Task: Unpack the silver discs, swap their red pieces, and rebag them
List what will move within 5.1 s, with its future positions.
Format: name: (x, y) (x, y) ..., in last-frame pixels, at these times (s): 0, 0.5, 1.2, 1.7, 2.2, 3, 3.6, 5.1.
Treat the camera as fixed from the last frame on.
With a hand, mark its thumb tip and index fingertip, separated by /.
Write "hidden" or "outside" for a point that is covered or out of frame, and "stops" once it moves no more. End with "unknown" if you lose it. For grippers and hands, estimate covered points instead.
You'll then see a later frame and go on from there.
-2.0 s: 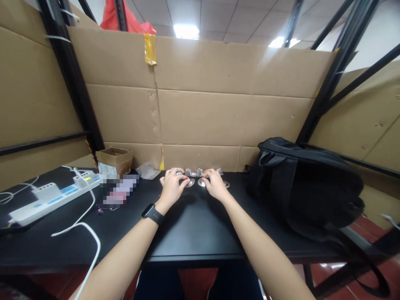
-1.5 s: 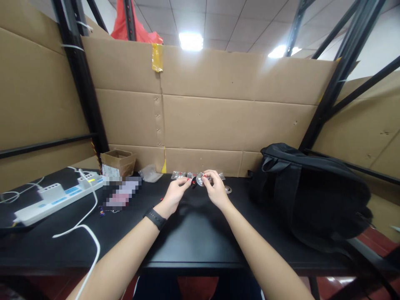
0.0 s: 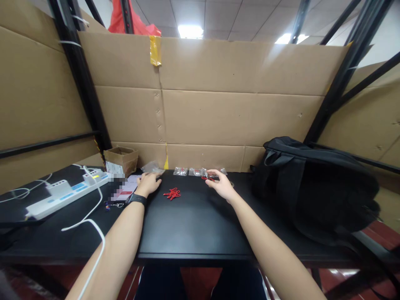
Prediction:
silver disc with red stem: (208, 178) (212, 175) (217, 174) (222, 176) (217, 181) (212, 194) (206, 189) hidden
silver disc with red stem: (212, 178) (216, 175) (220, 175) (224, 176) (221, 181) (214, 192) (210, 187) hidden
small clear plastic bag: hidden (153, 169) (153, 166) (210, 190) (207, 194) (201, 188) (197, 183) (201, 184)
left hand: (160, 181)/(161, 176) (157, 177)/(158, 175) (152, 167)/(153, 163) (205, 187)/(208, 179) (201, 200)/(208, 201) (205, 194)/(198, 196) (201, 191)/(199, 196) (200, 187)/(201, 190)
right hand: (206, 181)/(206, 173) (209, 178)/(210, 171) (211, 176)/(213, 169) (218, 181)/(217, 171) (216, 188)/(214, 178) (211, 202)/(213, 195) (205, 195)/(208, 190) (203, 186)/(204, 181)

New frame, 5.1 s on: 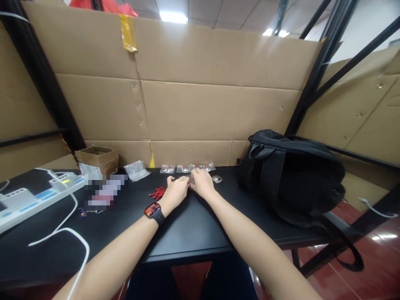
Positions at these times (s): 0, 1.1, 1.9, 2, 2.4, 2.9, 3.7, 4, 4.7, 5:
silver disc with red stem: hidden (190, 186) (187, 183) (187, 183) (186, 183) (190, 185) (185, 183) (209, 168) (215, 168) hidden
silver disc with red stem: hidden (196, 186) (192, 183) (191, 183) (193, 182) (195, 185) (192, 182) (213, 168) (219, 167) hidden
small clear plastic bag: (190, 180) (193, 186) (190, 183) (189, 183) (189, 182) (191, 186) (188, 183) (212, 167) (217, 165) (216, 167)
left hand: (188, 183)/(189, 186) (190, 192)/(188, 188) (183, 185)/(183, 188) (183, 184)/(183, 187) (183, 183)/(183, 175) (186, 188)/(190, 185) (186, 185)/(188, 178) (181, 183)/(181, 171) (162, 171)/(163, 169) (161, 179)/(162, 177)
right hand: (192, 182)/(193, 177) (198, 188)/(196, 182) (196, 185)/(196, 185) (196, 184)/(196, 185) (198, 186)/(198, 174) (198, 193)/(191, 186) (191, 188)/(191, 180) (210, 172)/(211, 167) (217, 168)/(220, 166) (217, 174)/(218, 171)

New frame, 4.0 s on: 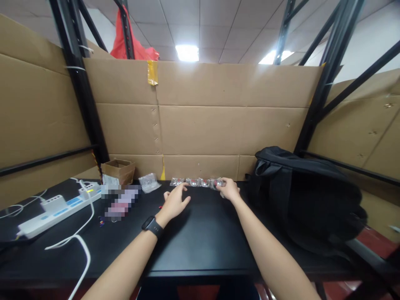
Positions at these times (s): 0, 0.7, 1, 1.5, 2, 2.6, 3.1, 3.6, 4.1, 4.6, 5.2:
silver disc: hidden (226, 194) (225, 193) (226, 193) (225, 192) (200, 195) stops
small red plastic piece: hidden hidden hidden (171, 202) (178, 192) (196, 195) stops
left hand: (190, 197)/(190, 186) (173, 185)/(174, 183) (171, 193)/(172, 191) (171, 200)/(170, 202) (179, 193)/(176, 194) (196, 196)/(196, 198) (196, 198)/(198, 199) (197, 197)/(199, 199) (196, 196)/(197, 195) (199, 198)/(199, 196) (197, 197)/(195, 194)
right hand: (218, 187)/(219, 182) (225, 183)/(229, 181) (225, 189)/(226, 186) (223, 197)/(224, 189) (223, 197)/(223, 189) (202, 203)/(198, 188) (199, 204)/(196, 190) (198, 204)/(199, 193) stops

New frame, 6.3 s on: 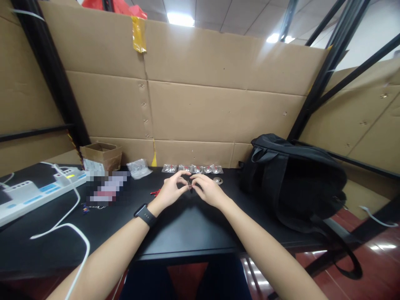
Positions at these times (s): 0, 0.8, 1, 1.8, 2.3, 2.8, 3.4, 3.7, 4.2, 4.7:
left hand: (191, 186)/(191, 175) (192, 184)/(190, 173) (190, 183)/(190, 173) (191, 182)/(193, 181) (191, 183)/(190, 176) (191, 184)/(190, 174) (193, 184)/(193, 182) (194, 183)/(194, 182) (193, 184)/(193, 182) (192, 186)/(191, 183)
right hand: (195, 187)/(192, 188) (194, 191)/(194, 184) (192, 188)/(193, 183) (193, 185)/(195, 179) (192, 187)/(192, 176) stops

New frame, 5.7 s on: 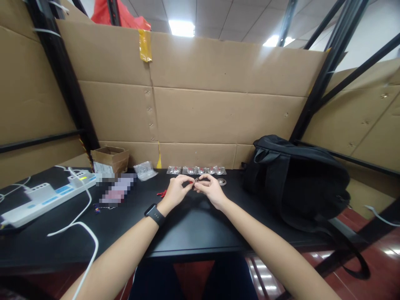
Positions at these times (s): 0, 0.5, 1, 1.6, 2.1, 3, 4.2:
silver disc: (196, 184) (195, 183) (196, 186) (196, 187) (195, 186) (194, 192) (196, 191)
small red plastic piece: (193, 183) (194, 182) (194, 184) (194, 185) (196, 189) stops
left hand: (193, 183)/(195, 183) (194, 183)/(195, 183) (194, 183)/(194, 185) (195, 186)/(195, 187) (193, 183)/(195, 181) (197, 189)/(197, 190) (171, 189)/(170, 189)
right hand: (196, 185)/(198, 180) (197, 185)/(196, 183) (195, 187)/(193, 186) (197, 187)/(194, 187) (198, 190)/(197, 190) (204, 184)/(203, 185) (221, 184)/(220, 178)

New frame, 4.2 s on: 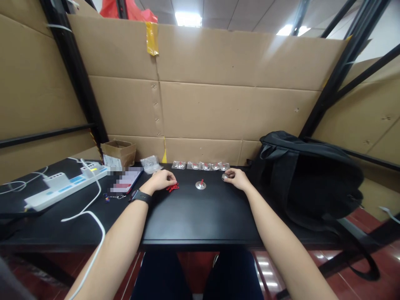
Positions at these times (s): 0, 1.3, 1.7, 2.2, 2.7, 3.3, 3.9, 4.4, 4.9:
silver disc: (226, 177) (205, 162) (203, 166) (202, 167) (201, 167) (202, 168) (218, 169) (215, 179) (214, 181)
small red plastic piece: (175, 183) (201, 161) (201, 165) (200, 168) (201, 168) (202, 169) (220, 166) (217, 175) (216, 177)
left hand: (177, 182)/(175, 183) (203, 162)/(203, 161) (204, 168)/(203, 167) (204, 168)/(202, 167) (201, 169)/(203, 169) (201, 169)/(201, 169) (188, 166)/(190, 165) (196, 182)/(200, 178) (154, 169)/(158, 166)
right hand: (225, 180)/(225, 174) (207, 164)/(212, 158) (204, 171)/(209, 166) (203, 172)/(209, 166) (202, 173)/(206, 167) (203, 169)/(202, 169) (219, 166)/(218, 168) (218, 174)/(217, 176) (217, 178)/(216, 178)

